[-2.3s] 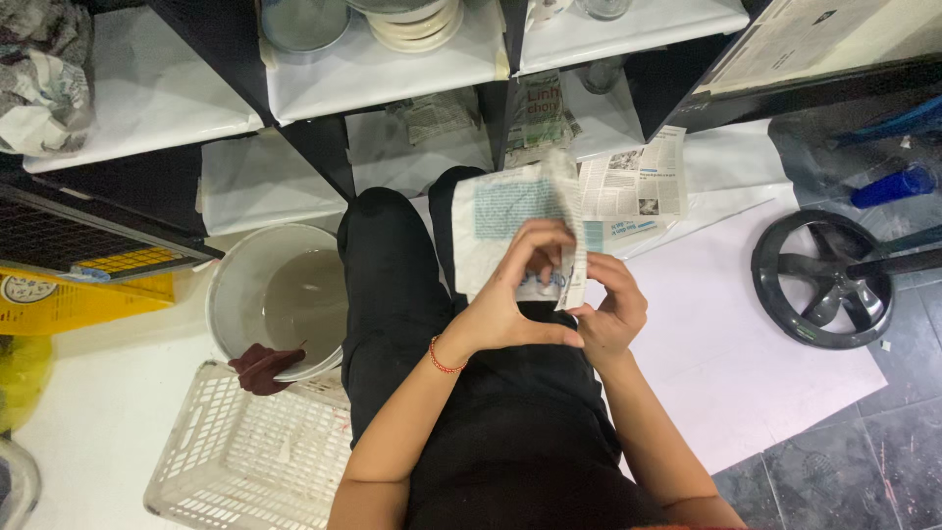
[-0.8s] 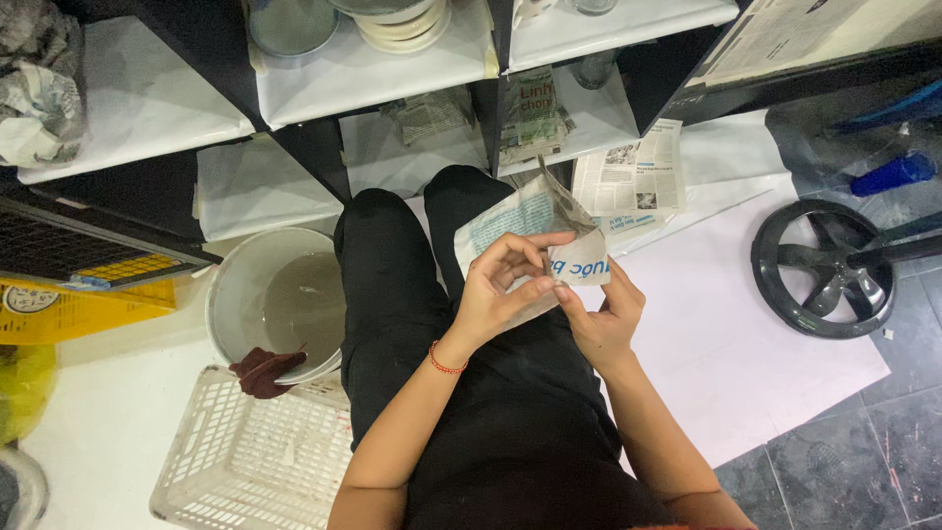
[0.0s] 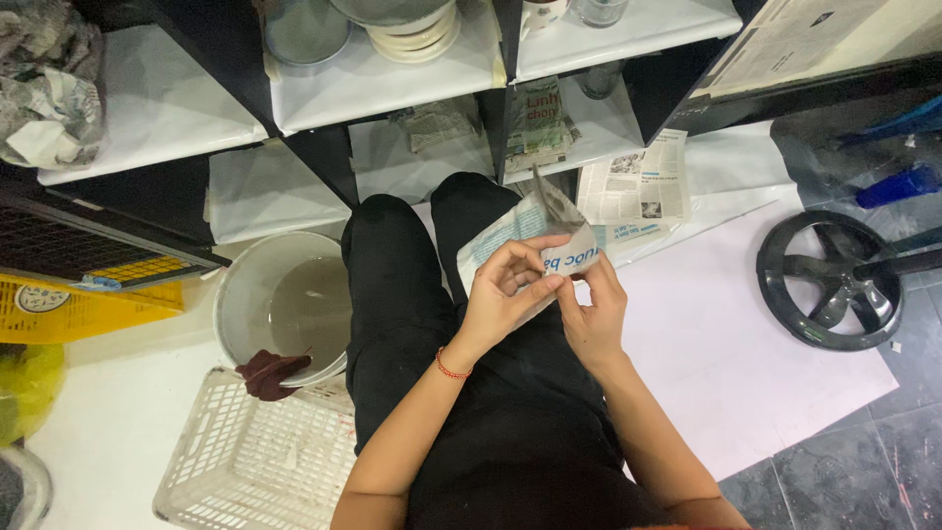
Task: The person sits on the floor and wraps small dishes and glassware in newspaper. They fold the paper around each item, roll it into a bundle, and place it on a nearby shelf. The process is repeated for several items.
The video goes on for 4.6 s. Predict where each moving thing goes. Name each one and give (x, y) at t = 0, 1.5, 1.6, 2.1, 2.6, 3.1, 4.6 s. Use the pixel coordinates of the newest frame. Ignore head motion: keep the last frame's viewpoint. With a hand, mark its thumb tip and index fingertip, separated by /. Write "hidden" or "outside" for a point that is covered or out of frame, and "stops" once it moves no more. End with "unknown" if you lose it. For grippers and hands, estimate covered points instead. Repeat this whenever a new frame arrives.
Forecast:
newspaper sheet with blue headline: (530, 240) (497, 258) (500, 259) (479, 274) (479, 280) (470, 265) (450, 264)
left hand: (555, 281)/(541, 272) (533, 265)/(517, 252) (522, 259)/(512, 251) (390, 234)/(368, 215) (563, 286)/(541, 235) (559, 242)/(529, 192) (541, 211)/(524, 201)
right hand: (559, 274)/(563, 261) (549, 270)/(550, 269) (558, 265)/(556, 264) (578, 261)/(573, 259) (567, 249)/(570, 232) (623, 6)/outside outside

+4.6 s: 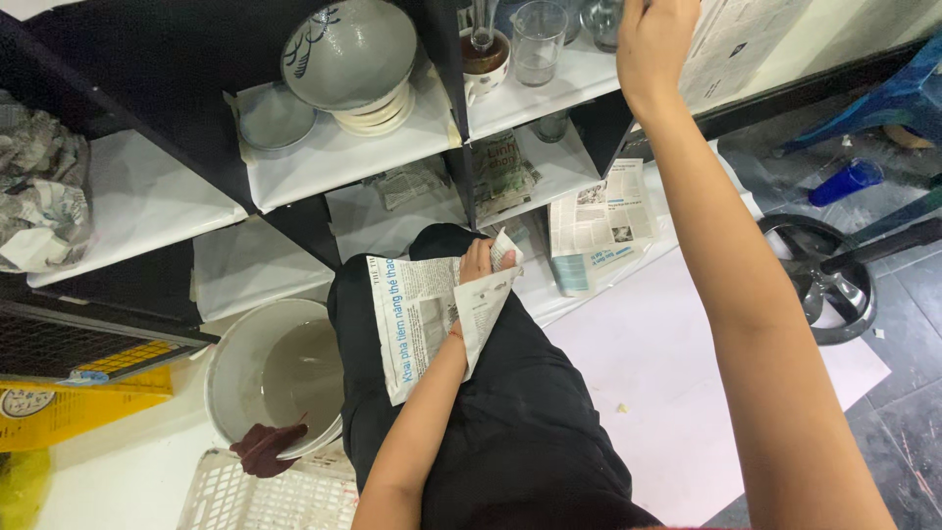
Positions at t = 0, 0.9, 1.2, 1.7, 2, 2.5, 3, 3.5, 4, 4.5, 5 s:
newspaper sheet with blue headline: (434, 314) (443, 313) (441, 310) (462, 302) (442, 271) (427, 274) (427, 274) (431, 279) (429, 271) (430, 273) (439, 274)
small clear drinking glass: (537, 44) (543, 42) (550, 46) (503, 289) (501, 312) (492, 311) (483, 306) (487, 319) (488, 315) (478, 313) (468, 313)
left hand: (513, 253)/(497, 246) (532, 269)/(511, 238) (520, 301)/(522, 289) (525, 355)/(549, 334) (480, 350)/(494, 340) (499, 363)/(481, 345) (508, 324)/(479, 282) (519, 348)/(467, 299) (514, 344)/(471, 291) (498, 338)/(451, 289) (487, 333)/(446, 293)
right hand: outside (546, 69)/(548, 46) (560, 81)/(565, 71) (530, 284)/(532, 284) (526, 297)/(513, 295) (520, 297)/(519, 305) (514, 305)/(507, 290) (512, 319)/(515, 321) (508, 315)/(508, 307) (512, 342)/(498, 289) (512, 314)/(511, 305)

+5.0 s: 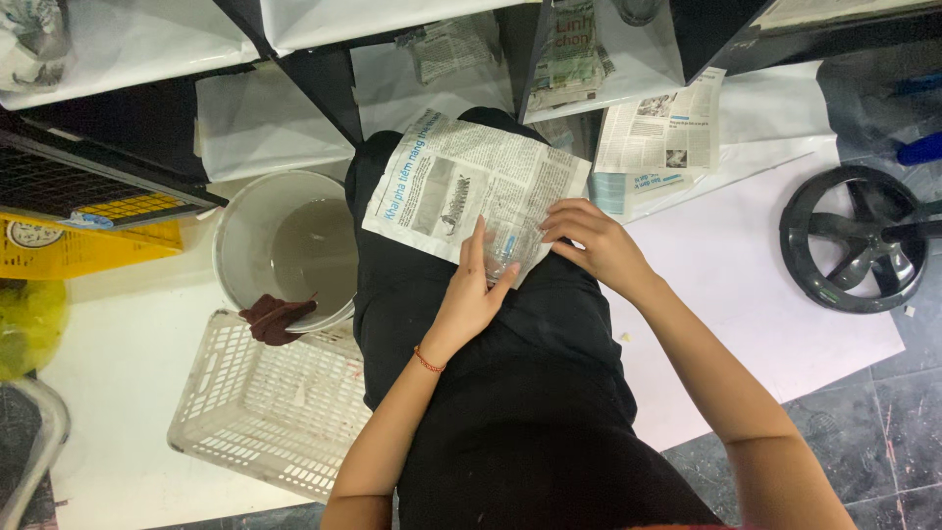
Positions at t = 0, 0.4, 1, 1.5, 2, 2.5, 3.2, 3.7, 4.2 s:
newspaper sheet with blue headline: (474, 194) (461, 192) (497, 220) (525, 212) (530, 209) (532, 213) (529, 210) (527, 203) (514, 210)
small clear drinking glass: (508, 249) (511, 250) (521, 255) (528, 238) hidden hidden hidden hidden hidden
left hand: (517, 269)/(477, 216) (534, 279)/(481, 221) (523, 288)/(510, 239) (512, 268)/(507, 232) (508, 250)/(512, 228) (503, 248)/(510, 229) (508, 236)/(508, 224) (504, 220)/(498, 202) (523, 266)/(502, 215)
right hand: (549, 253)/(550, 243) (547, 253)/(545, 243) (539, 245)/(544, 226) (605, 223)/(604, 208) (583, 265)/(577, 237) (589, 277)/(596, 259) (590, 229)/(547, 215) (534, 268)/(519, 225) (525, 263)/(509, 212)

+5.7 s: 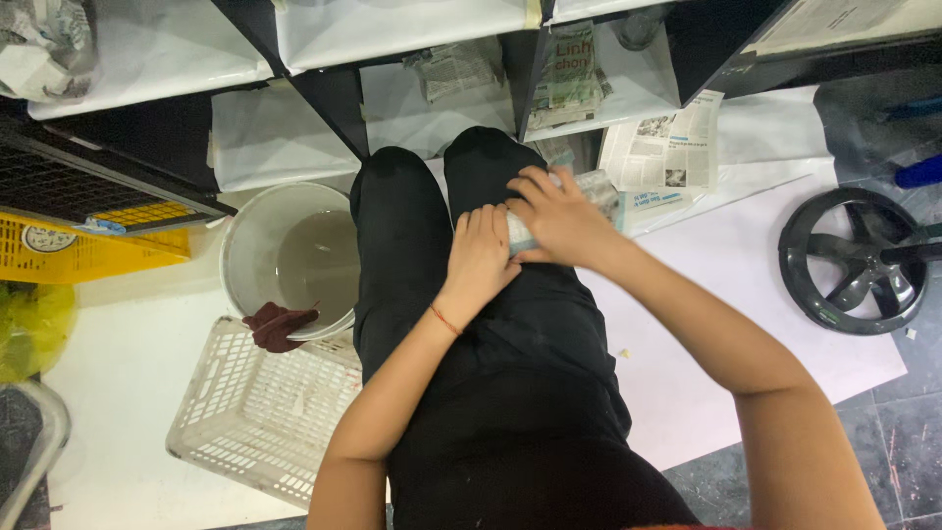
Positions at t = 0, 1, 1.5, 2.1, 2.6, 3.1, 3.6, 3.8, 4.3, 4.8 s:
newspaper sheet with blue headline: (552, 213) (565, 287) (548, 282) (561, 286) (551, 282) (547, 283) (516, 269) (484, 255) (179, 81) (159, 14)
left hand: (516, 265)/(503, 208) (559, 293)/(543, 238) (563, 296)/(544, 246) (566, 303)/(550, 250) (568, 298)/(543, 247) (562, 300)/(545, 251) (543, 286)/(510, 235) (512, 269)/(472, 219) (211, 69)/(144, 55) (198, 8)/outside
right hand: (519, 260)/(510, 203) (593, 283)/(607, 264) (557, 321)/(546, 288) (590, 304)/(589, 288) (575, 282)/(587, 271) (532, 316)/(530, 293) (515, 306)/(510, 281) (492, 288)/(478, 267) (276, 184)/(243, 110) (253, 134)/(231, 40)

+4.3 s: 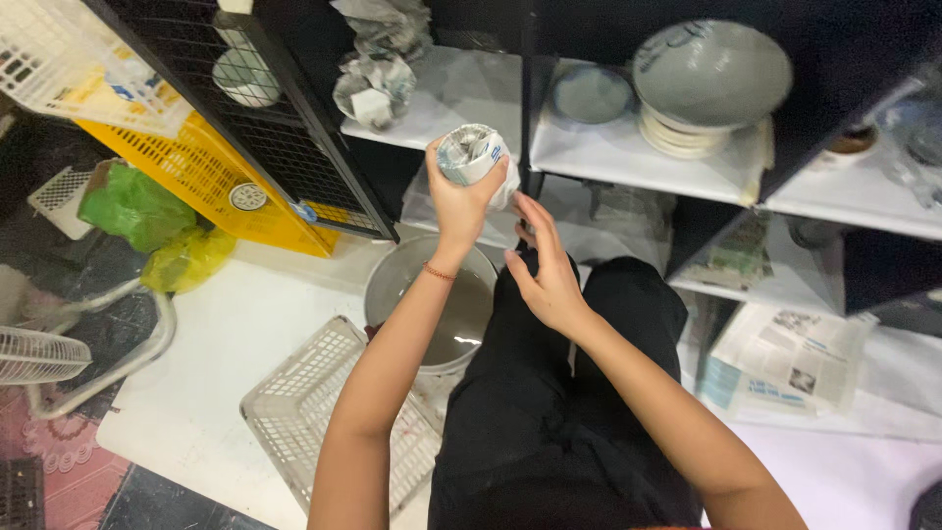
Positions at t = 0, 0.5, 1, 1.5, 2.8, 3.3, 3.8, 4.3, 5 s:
newspaper sheet with blue headline: (475, 159) (473, 92) (490, 184) (478, 236) (494, 183) (515, 185) hidden hidden hidden
stack of folded newspaper pieces: (732, 262) (732, 262) (732, 262) (732, 262) (732, 262) (732, 262) (732, 262) (739, 274) (754, 265)
newspaper sheet with green photo and red lettering: (740, 240) (740, 240) (740, 240) (740, 240) (740, 240) (740, 240) (740, 240) (751, 262) (763, 253)
left hand: (502, 160)/(464, 136) (512, 117)/(483, 95) (536, 229)/(506, 194) (501, 262)/(492, 250) (515, 205)/(480, 190) (521, 220)/(500, 182) (643, 260)/(660, 245) (732, 323)/(740, 290) (703, 309)/(710, 289)
right hand: (507, 257)/(517, 199) (495, 209)/(521, 144) (515, 248)/(530, 198) (518, 286)/(513, 239) (544, 247)/(553, 220) (547, 248)/(555, 218) (654, 267)/(656, 244) (742, 292)/(764, 280) (772, 268)/(781, 266)

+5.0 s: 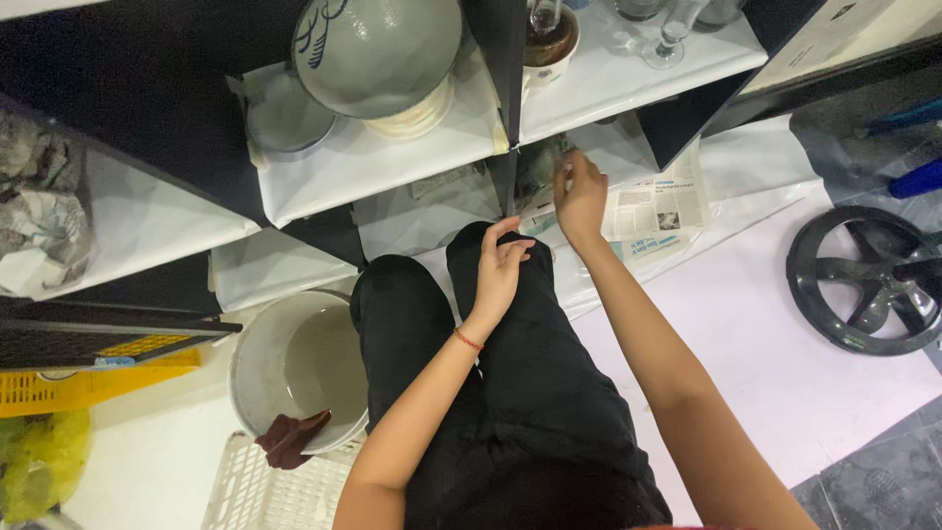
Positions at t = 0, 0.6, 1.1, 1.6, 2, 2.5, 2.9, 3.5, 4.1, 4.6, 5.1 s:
stack of folded newspaper pieces: (542, 177) (533, 245) (531, 251) (553, 171) (543, 165) (548, 186) stops
newspaper sheet with green photo and red lettering: (542, 162) (576, 239) (568, 235) (598, 182) (618, 163) (590, 239) (535, 339) (549, 349) (549, 369) (527, 352) (426, 309)
left hand: (519, 244)/(517, 222) (543, 279)/(564, 266) (545, 270)/(560, 258) (553, 160)/(560, 166) (516, 152)/(534, 172) (585, 268)/(589, 274) (559, 339)/(553, 339) (479, 367)/(414, 324) (595, 434)/(543, 368) (406, 384)/(404, 340) (342, 331)/(360, 316)
right hand: (558, 169)/(564, 163) (560, 334)/(575, 321) (584, 305)/(577, 280) (621, 179)/(604, 173) (661, 182)/(646, 169) (663, 261)/(658, 231) (540, 391)/(550, 332) (611, 323)/(598, 314) (606, 339)/(616, 328) (612, 307)/(621, 297) (485, 265)/(496, 223)

